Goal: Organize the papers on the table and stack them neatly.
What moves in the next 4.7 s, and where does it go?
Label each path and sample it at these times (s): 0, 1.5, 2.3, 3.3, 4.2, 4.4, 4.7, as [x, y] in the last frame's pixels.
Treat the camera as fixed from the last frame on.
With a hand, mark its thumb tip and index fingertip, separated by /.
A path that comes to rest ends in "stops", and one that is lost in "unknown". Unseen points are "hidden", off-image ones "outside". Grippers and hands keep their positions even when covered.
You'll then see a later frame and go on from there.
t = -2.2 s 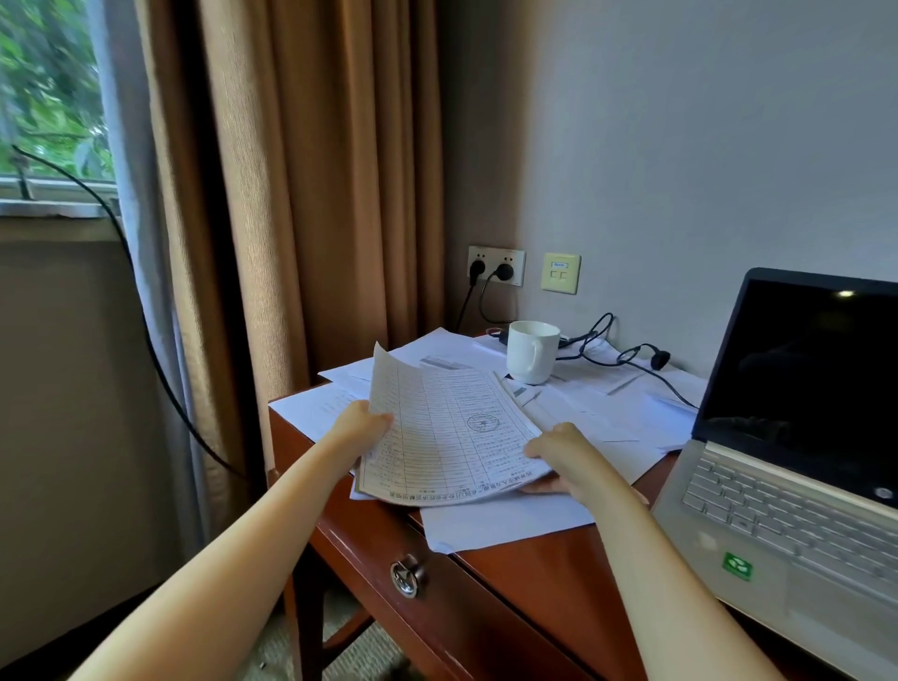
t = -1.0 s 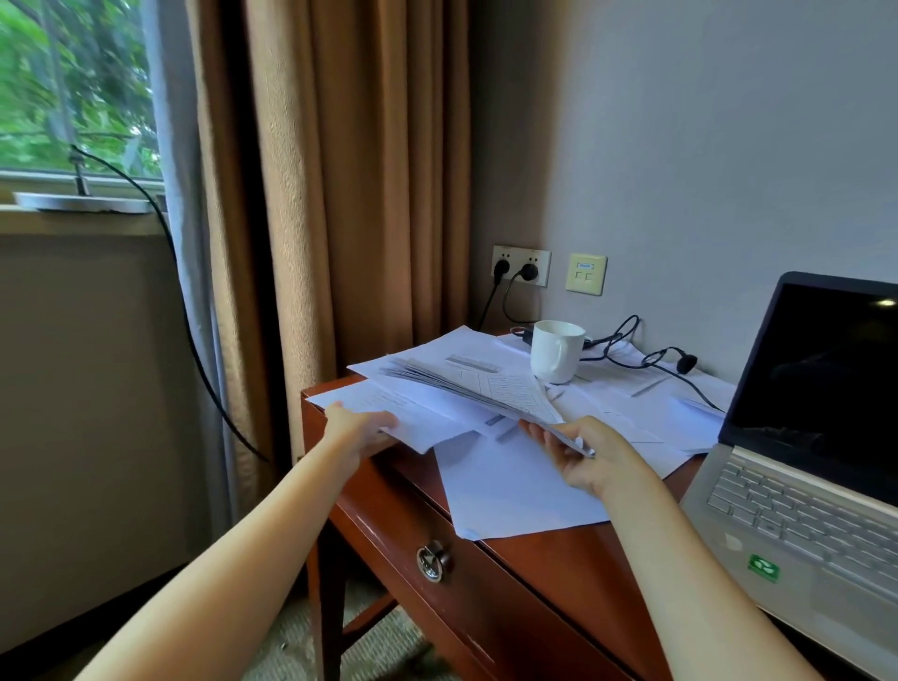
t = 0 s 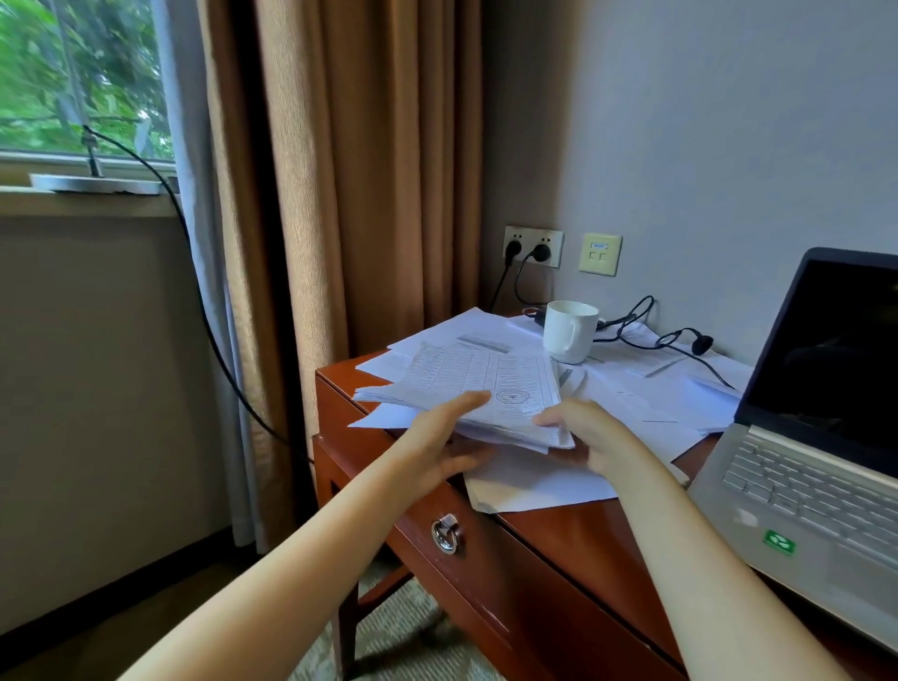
stack of white papers: [474, 393] [448, 413] [442, 421] [429, 402] [469, 465] [463, 509] [466, 500]
sheet with dark printed bar: [470, 344] [470, 344] [470, 344] [470, 344] [470, 344] [470, 344] [479, 385]
left hand: [490, 401]/[480, 395] [386, 421]/[406, 412] [369, 425]/[386, 415] [368, 455]/[375, 429] [318, 470]/[310, 473] [320, 475]/[317, 475] [324, 474]/[319, 470]
right hand: [533, 418]/[527, 411] [560, 464]/[562, 473] [556, 446]/[560, 448] [560, 411]/[552, 417] [562, 385]/[561, 388] [567, 403]/[571, 413] [596, 387]/[590, 377]

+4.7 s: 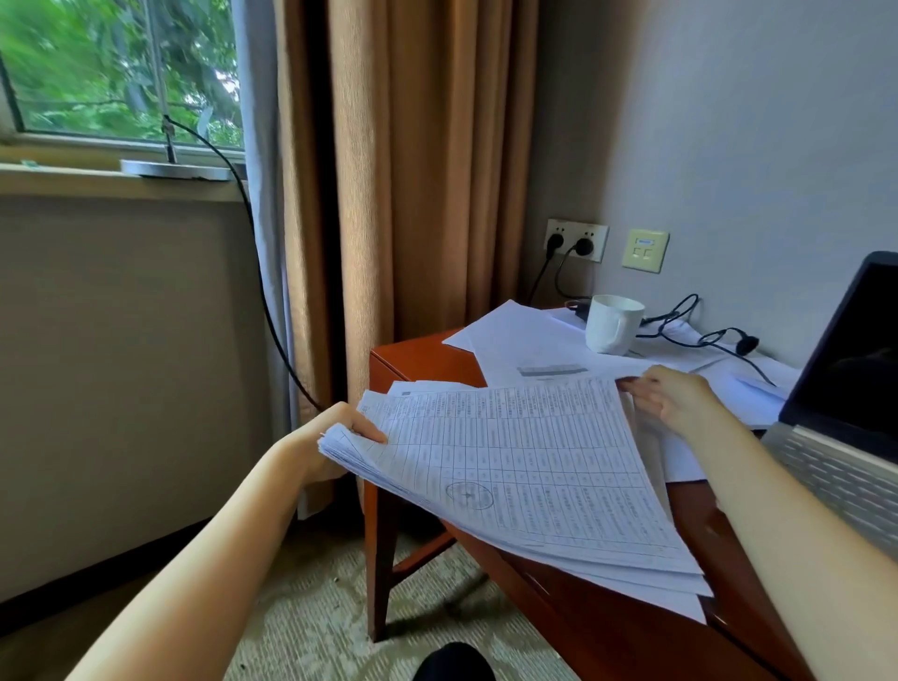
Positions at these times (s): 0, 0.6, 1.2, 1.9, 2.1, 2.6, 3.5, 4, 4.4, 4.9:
stack of white papers: [516, 475] [492, 405] [532, 437] [545, 416] [567, 388] [592, 370] [593, 322] [586, 342] [589, 340] [595, 346]
sheet with dark printed bar: [550, 365] [525, 331] [467, 373] [527, 293] [585, 259] [636, 261] [632, 296] [623, 318] [625, 315] [621, 321]
left hand: [388, 442]/[384, 438] [363, 416]/[373, 406] [427, 375]/[448, 386] [439, 332]/[437, 326] [463, 300]/[462, 297] [499, 304]/[493, 285] [500, 294]/[493, 283] [500, 305]/[489, 283] [494, 315]/[486, 294] [479, 321]/[471, 319]
right hand: [642, 379]/[636, 369] [607, 318]/[610, 310] [449, 438]/[436, 452] [636, 316]/[664, 319] [677, 297]/[727, 294] [709, 375]/[707, 351] [708, 321]/[706, 308] [670, 351]/[678, 334] [666, 335]/[679, 325] [672, 353]/[673, 351]

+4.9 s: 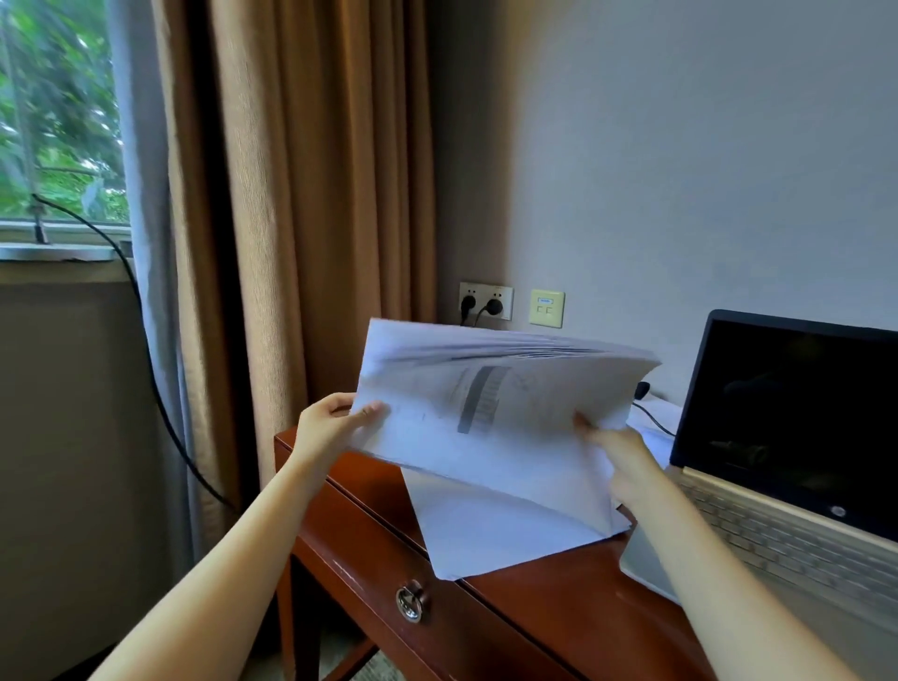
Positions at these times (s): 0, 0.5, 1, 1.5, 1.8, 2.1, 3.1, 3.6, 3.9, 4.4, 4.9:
stack of white papers: [498, 414] [466, 394] [478, 467] [491, 491] [487, 497] [494, 459] [514, 547] [518, 557] [502, 527] [488, 510] [482, 498]
sheet with dark printed bar: [494, 410] [463, 390] [474, 459] [486, 480] [483, 484] [491, 449] [509, 531] [513, 535] [500, 514] [488, 495] hidden
blank white sheet: [427, 400] [427, 400] [427, 400] [427, 400] [427, 400] [427, 400] [427, 400] [439, 414] [367, 381] [430, 381] [485, 487]
left hand: [383, 401]/[375, 398] [438, 406]/[427, 408] [428, 446]/[407, 447] [428, 448]/[421, 430] [416, 459]/[394, 429] [433, 450]/[394, 449] [418, 441]/[416, 447] [406, 430]/[401, 431] [359, 378]/[375, 400] [463, 427]/[459, 423] [489, 538]/[477, 543]
right hand: [568, 414]/[570, 410] [516, 430]/[516, 426] [575, 493]/[555, 470] [566, 480]/[578, 482] [554, 495]/[546, 471] [578, 471]/[566, 447] [580, 523]/[557, 511] [581, 520]/[569, 516] [566, 509]/[565, 499] [541, 483]/[551, 481] [538, 459]/[529, 464]

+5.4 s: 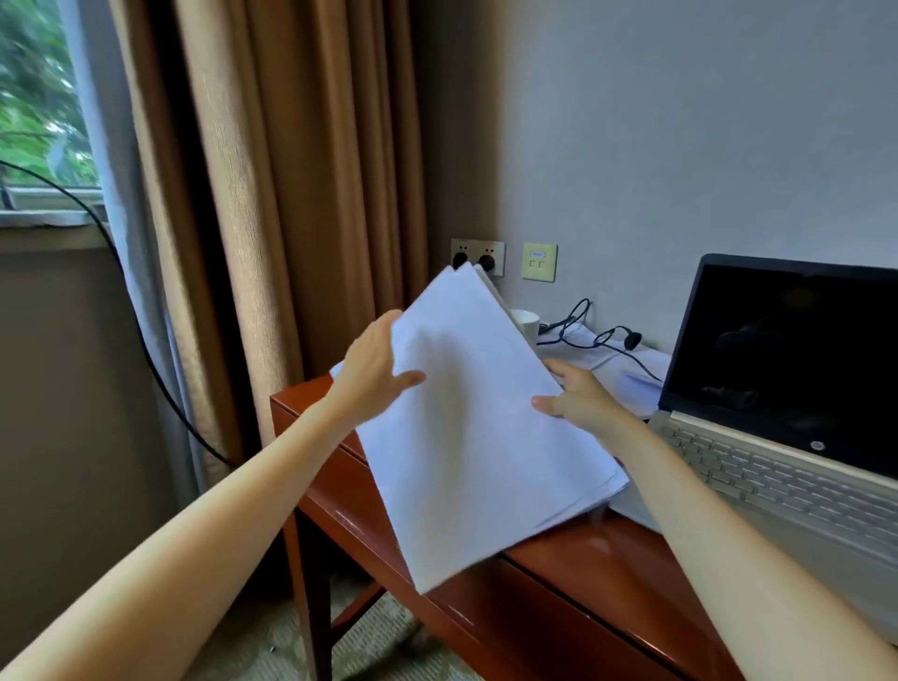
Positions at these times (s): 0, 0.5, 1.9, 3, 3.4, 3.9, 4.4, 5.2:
stack of white papers: [474, 421] [460, 361] [459, 324] [478, 321] [457, 355] [452, 401] [444, 388] [417, 392]
blank white sheet: [474, 421] [468, 377] [466, 346] [483, 334] [458, 365] [453, 408] [442, 388] [416, 391]
plain white sheet: [579, 392] [579, 392] [579, 392] [579, 392] [579, 392] [579, 392] [579, 392] [540, 404]
left hand: [426, 372]/[396, 309] [382, 327]/[380, 326] [383, 319]/[371, 308] [365, 335]/[359, 344] [410, 358]/[391, 368] [381, 397]/[335, 368] [509, 425]/[487, 389] [487, 402]/[479, 405]
right hand: [533, 400]/[520, 367] [544, 316]/[545, 295] [536, 365]/[547, 348] [552, 361]/[556, 361] [518, 393]/[522, 386] [535, 421]/[529, 407] [533, 427]/[527, 421] [542, 446]/[558, 428]

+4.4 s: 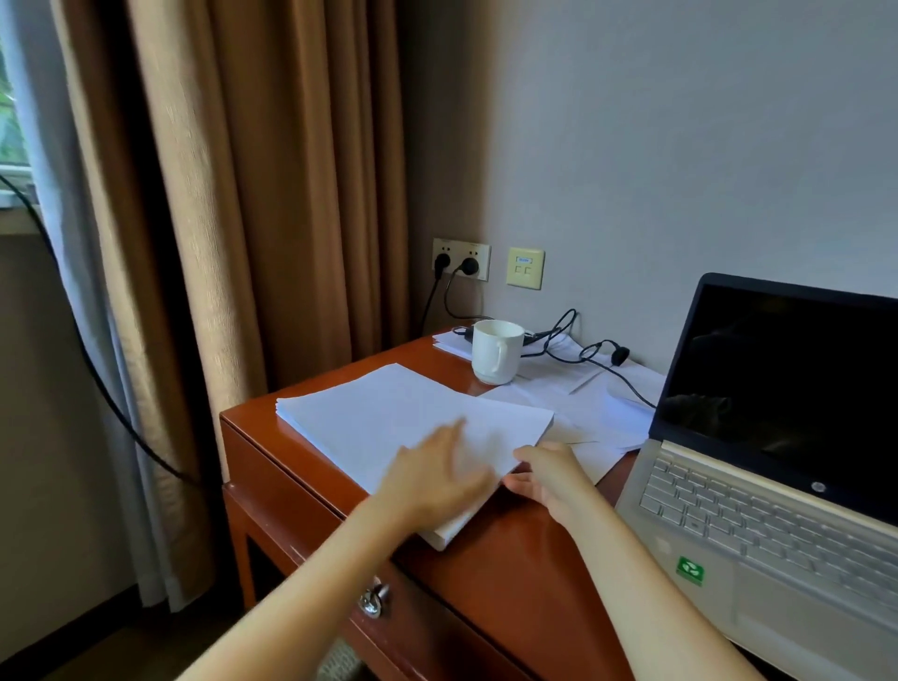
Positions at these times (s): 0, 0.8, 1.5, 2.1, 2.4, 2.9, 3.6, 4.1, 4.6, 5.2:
stack of white papers: [410, 435] [377, 438] [358, 436] [422, 450] stops
blank white sheet: [410, 428] [373, 443] [349, 443] [413, 527] [413, 527] [413, 527] [413, 527] [413, 527] hidden hidden
plain white sheet: [568, 424] [521, 452] [523, 400] [490, 383] [472, 435] [430, 412] [461, 405] [492, 377] [419, 444] [418, 462]
left hand: [488, 458]/[465, 413] [464, 431]/[455, 432] [441, 432]/[435, 430] [511, 400]/[496, 418] [434, 444]/[448, 431] [342, 392]/[355, 390] [367, 380]/[356, 373] [383, 384]/[384, 389] [341, 409]/[336, 420] [345, 430]/[311, 414]
right hand: [515, 457]/[508, 450] [524, 481]/[542, 457] [580, 434]/[580, 432] [566, 403]/[560, 408] [440, 478]/[432, 460] [557, 426]/[572, 416] [570, 399]/[567, 383] [578, 416]/[578, 407] [507, 445]/[504, 460] [511, 459]/[517, 485]

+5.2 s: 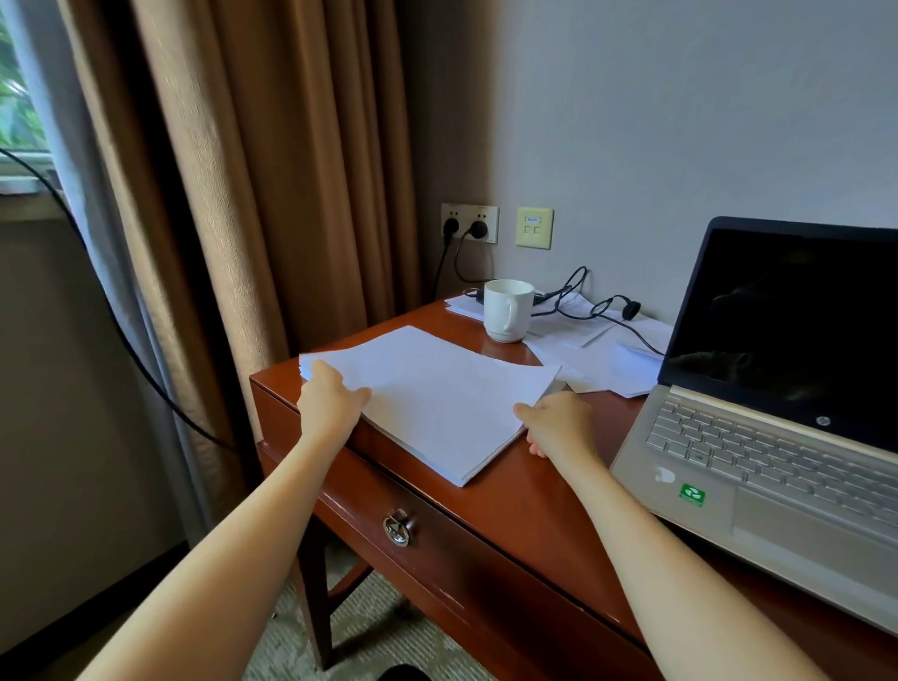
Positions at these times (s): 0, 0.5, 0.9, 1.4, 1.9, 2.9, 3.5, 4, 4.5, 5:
plain white sheet: [435, 396] [443, 377] stops
sheet printed with dense table: [610, 355] [610, 355] [610, 355] [613, 327] [594, 272] [558, 309] [520, 286] [497, 312] [508, 291] [449, 348]
left hand: [366, 385]/[334, 372] [458, 364]/[457, 352] [554, 383]/[550, 379] [530, 393]/[546, 390] [528, 394]/[548, 390] [481, 345]/[497, 321] [405, 300]/[410, 292] [405, 321]/[405, 320] [438, 314]/[435, 316] [395, 353]/[382, 347]
right hand: [523, 405]/[530, 428] [582, 376]/[582, 379] [623, 383]/[629, 373] [616, 356]/[612, 361] [653, 292]/[632, 273] [524, 376]/[505, 388] [605, 329]/[623, 314] [603, 328]/[594, 326] [586, 343]/[585, 341] [550, 373]/[559, 377]

